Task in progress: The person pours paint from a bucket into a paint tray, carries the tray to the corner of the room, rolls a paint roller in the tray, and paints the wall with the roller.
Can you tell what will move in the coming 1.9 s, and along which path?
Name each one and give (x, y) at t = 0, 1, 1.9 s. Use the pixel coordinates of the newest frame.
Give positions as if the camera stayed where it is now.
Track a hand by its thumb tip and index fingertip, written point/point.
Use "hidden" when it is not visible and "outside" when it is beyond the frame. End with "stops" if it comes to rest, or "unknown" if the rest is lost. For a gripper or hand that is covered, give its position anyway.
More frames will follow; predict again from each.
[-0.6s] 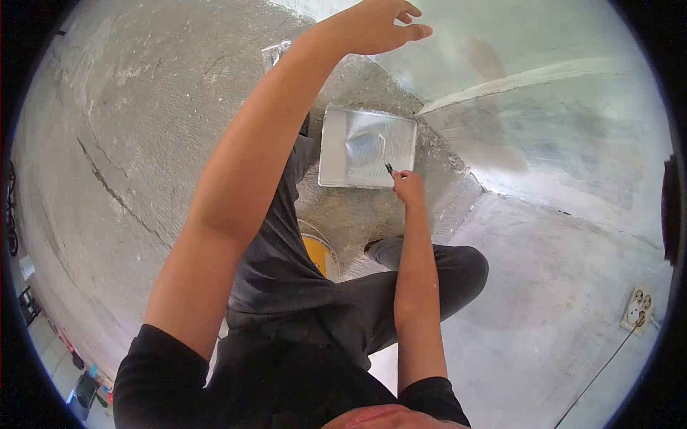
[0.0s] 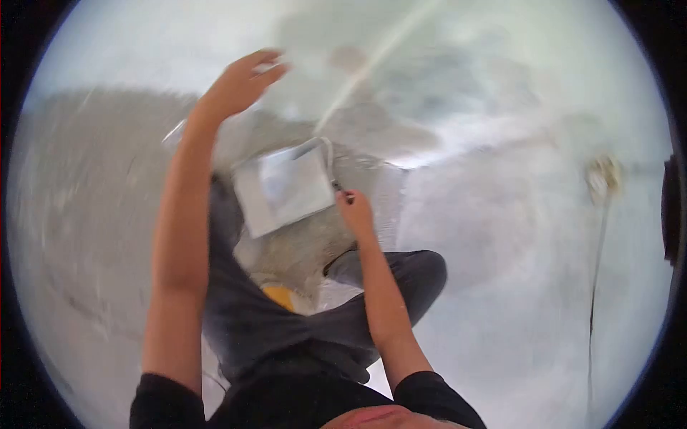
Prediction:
small paint roller with black handle: (304, 149) (541, 114) (508, 118)
left hand: (284, 66)/(278, 56) (316, 88)/(308, 72) (324, 96)/(318, 80)
right hand: (340, 194)/(346, 195) (505, 176)/(501, 169) (481, 177)/(479, 173)

